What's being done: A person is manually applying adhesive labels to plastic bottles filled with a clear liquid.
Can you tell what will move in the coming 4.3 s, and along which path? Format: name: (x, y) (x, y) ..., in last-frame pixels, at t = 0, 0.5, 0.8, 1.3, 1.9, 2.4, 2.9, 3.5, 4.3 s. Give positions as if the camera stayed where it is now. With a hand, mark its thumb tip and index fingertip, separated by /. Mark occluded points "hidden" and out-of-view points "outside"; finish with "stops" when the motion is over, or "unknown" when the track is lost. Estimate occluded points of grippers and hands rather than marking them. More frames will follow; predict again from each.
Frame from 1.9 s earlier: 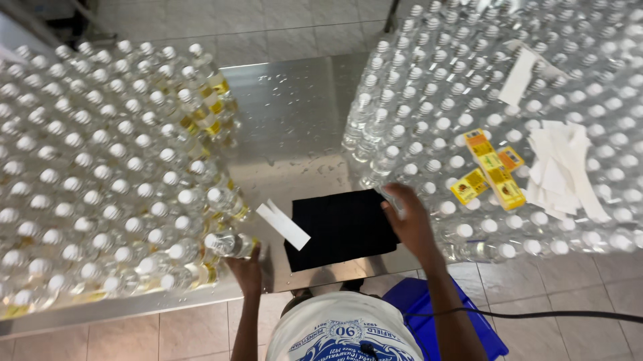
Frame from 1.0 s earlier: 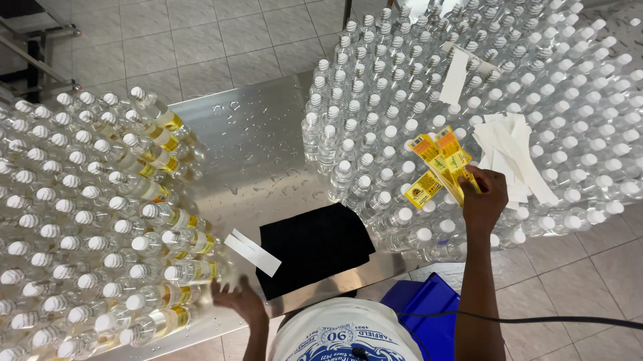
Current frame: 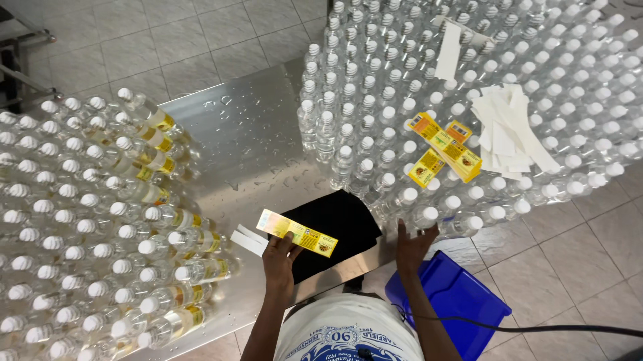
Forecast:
clear bottle with white cap: (418, 220) (316, 226) (301, 230) (297, 237) stops
yellow adhesive label: (297, 233) (283, 251) (283, 264) (308, 253) (310, 239) (307, 236) (305, 246) (315, 260) (312, 266)
left hand: (292, 240)/(292, 239) (285, 258)/(283, 251) (282, 257)/(287, 246) (286, 244)/(300, 235) (306, 243)/(308, 231) (284, 240)/(282, 228) (298, 235)/(294, 218) (303, 250)/(293, 224) (288, 242)/(299, 240)
right hand: (402, 226)/(435, 226) (311, 246)/(328, 224) (303, 240)/(321, 222) (309, 235)/(306, 223) (309, 243)/(307, 228) (340, 231)/(338, 226) (334, 236)/(327, 224) (319, 242)/(313, 235) (314, 251)/(307, 245)

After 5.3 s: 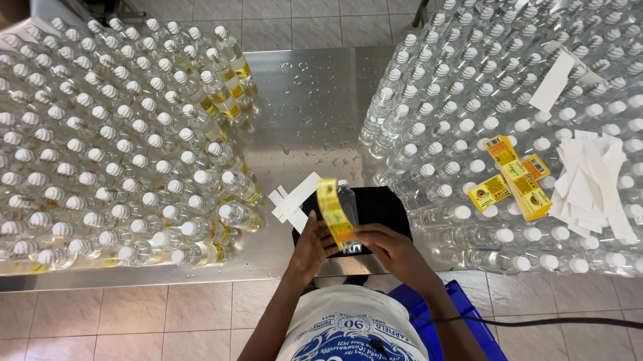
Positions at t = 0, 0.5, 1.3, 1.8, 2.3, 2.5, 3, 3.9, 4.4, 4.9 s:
clear bottle with white cap: (348, 215) (348, 215) (348, 215) (348, 215) (348, 215) (348, 215) (353, 206) (310, 210) (268, 235) (235, 244)
yellow adhesive label: (335, 212) (347, 217) (350, 232) (351, 232) (350, 233) (351, 233) (356, 228) (327, 219) (286, 245) (247, 245)
yellow adhesive label: (518, 178) (518, 178) (518, 178) (518, 178) (518, 178) (518, 178) (518, 178) (518, 178) (518, 178) (511, 167)
left hand: (314, 218)/(338, 227) (338, 226)/(340, 226) (344, 239)/(340, 241) (344, 238)/(340, 244) (344, 239)/(340, 242) (345, 237)/(341, 240) (349, 237)/(342, 239) (351, 233)/(334, 206) (308, 245)/(286, 239) (254, 244)/(216, 248)
right hand: (368, 248)/(354, 241) (388, 236)/(390, 215) (359, 236)/(363, 241) (357, 236)/(363, 242) (359, 236)/(367, 237) (361, 237)/(371, 236) (351, 239)/(375, 226) (330, 244)/(343, 216) (337, 251)/(338, 220) (522, 191)/(532, 177)

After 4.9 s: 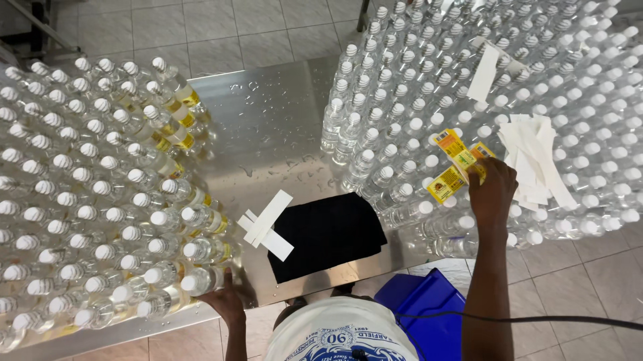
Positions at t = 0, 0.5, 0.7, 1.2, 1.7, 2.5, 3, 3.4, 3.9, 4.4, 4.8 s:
clear bottle with white cap: (412, 213) (412, 213) (412, 213) (412, 213) (413, 224) (317, 233) stops
yellow adhesive label: (461, 156) (474, 154) (480, 150) (329, 234) (293, 240) (294, 261) (324, 254) (321, 229) (329, 237) (313, 234) (323, 248)
left hand: (228, 274)/(188, 286) (246, 290)/(217, 297) (260, 290)/(233, 296) (327, 240)/(328, 238) (287, 250)/(283, 245) (301, 260)/(310, 240) (300, 236)/(310, 232) (308, 233)/(313, 225) (312, 237)/(317, 225) (284, 230)/(284, 218) (310, 233)/(308, 215)
right hand: (474, 178)/(480, 164) (486, 170)/(495, 162) (492, 165)/(494, 162) (371, 237)/(367, 233) (396, 232)/(427, 227) (319, 231)/(317, 220) (322, 239)/(322, 214) (317, 242)/(322, 218) (324, 238)/(324, 225) (341, 248)/(341, 242) (333, 236)/(332, 229)

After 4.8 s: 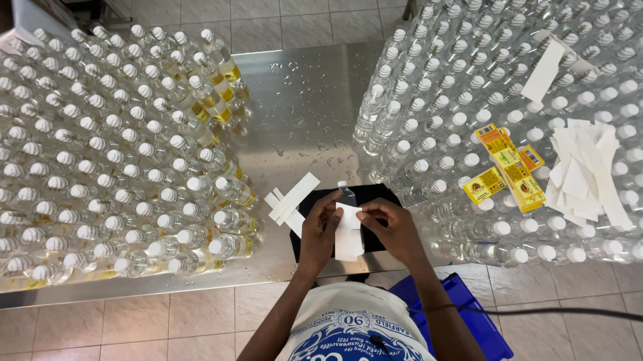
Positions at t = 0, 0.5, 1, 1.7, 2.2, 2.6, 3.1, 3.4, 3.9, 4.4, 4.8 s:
yellow adhesive label: (349, 233) (352, 232) (350, 236) (378, 201) (337, 216) (345, 231) (358, 222) (353, 228) stops
white label backing strip: hidden hidden (341, 217) (298, 217) (288, 212) stops
left hand: (338, 215)/(338, 197) (348, 222)/(352, 205) (332, 210)/(345, 210) (265, 225)/(274, 221) (303, 226)/(330, 232) (335, 230)/(335, 227) (347, 230)/(343, 229) (343, 237)/(336, 240) stops
right hand: (360, 221)/(360, 214) (359, 222)/(355, 215) (347, 223)/(345, 217) (413, 206)/(415, 206) (361, 234)/(354, 231) (373, 256)/(363, 262) (367, 255)/(369, 237) (363, 237)/(365, 238) stops

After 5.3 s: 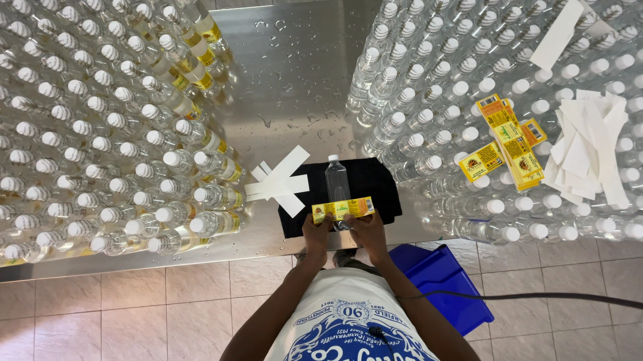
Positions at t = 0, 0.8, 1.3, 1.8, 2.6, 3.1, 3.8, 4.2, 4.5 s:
clear bottle with white cap: (339, 193) (311, 179) (276, 209) (248, 230) (195, 251) (191, 235) stops
yellow adhesive label: (343, 210) (341, 197) (305, 209) (283, 229) (224, 244) (206, 236) stops
white label backing strip: (284, 169) (284, 169) (284, 169) (284, 169) (283, 177) (263, 190) (271, 200) (292, 200) (551, 172)
white label backing strip: (277, 188) (277, 188) (277, 188) (277, 188) (277, 188) (266, 191) (270, 200) (293, 199) (551, 172)
small bunch of white backing strips: (279, 191) (279, 191) (279, 191) (279, 191) (279, 191) (267, 194) (263, 196) (294, 200) (547, 176)
left hand: (332, 213)/(326, 220) (342, 218)/(325, 199) (329, 227)/(313, 197) (302, 241)/(286, 218) (236, 239)/(200, 250) (261, 248)/(259, 239) (256, 240)/(256, 231) (262, 245)/(252, 237) (224, 239)/(203, 255)
right hand: (345, 219)/(356, 215) (332, 222)/(365, 186) (309, 238)/(316, 213) (286, 250)/(279, 222) (266, 195)/(259, 174) (257, 191)/(265, 182) (258, 196)/(253, 193) (294, 203)/(298, 175) (541, 177)/(565, 171)

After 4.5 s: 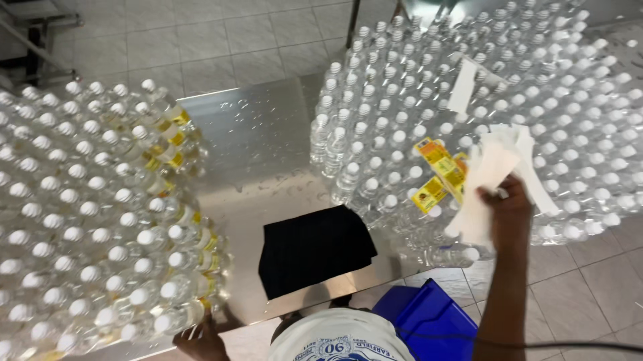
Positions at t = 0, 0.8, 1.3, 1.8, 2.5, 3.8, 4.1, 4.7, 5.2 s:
clear bottle with white cap and yellow label: (194, 237) (194, 237) (156, 211) (132, 204) (150, 202) hidden hidden hidden hidden
clear bottle with white cap: (194, 261) (182, 271) (172, 233) (171, 223) (178, 222) (173, 218) stops
clear bottle with white cap: (187, 288) (187, 288) (187, 288) (187, 288) (155, 313) (161, 297) stops
yellow adhesive label: hidden (197, 273) (182, 241) (175, 235) (175, 233) hidden hidden (195, 227) (195, 227)
yellow adhesive label: (205, 286) (205, 286) (205, 286) (205, 286) (176, 305) hidden hidden (185, 297) (185, 297)
clear bottle with white cap and yellow label: (192, 234) (192, 234) (197, 211) (163, 186) (156, 181) hidden hidden hidden hidden
clear bottle with white cap and yellow label: (172, 210) (172, 210) (187, 190) (150, 166) (152, 159) hidden hidden hidden hidden
left hand: (206, 309)/(185, 330) (208, 273)/(193, 283) (192, 248)/(181, 245) (216, 277)/(221, 264) (191, 319)/(200, 320) (235, 269)/(234, 258) (296, 261)/(301, 257) (387, 227)/(365, 211) (397, 222)/(374, 210)
right hand: (478, 196)/(494, 188) (260, 251)/(258, 205) (186, 241)/(193, 182) (148, 218)/(156, 160) (162, 199)/(172, 200) (262, 244)/(256, 229) (390, 258)/(388, 248) (459, 197)/(468, 191) (471, 192)/(477, 187)

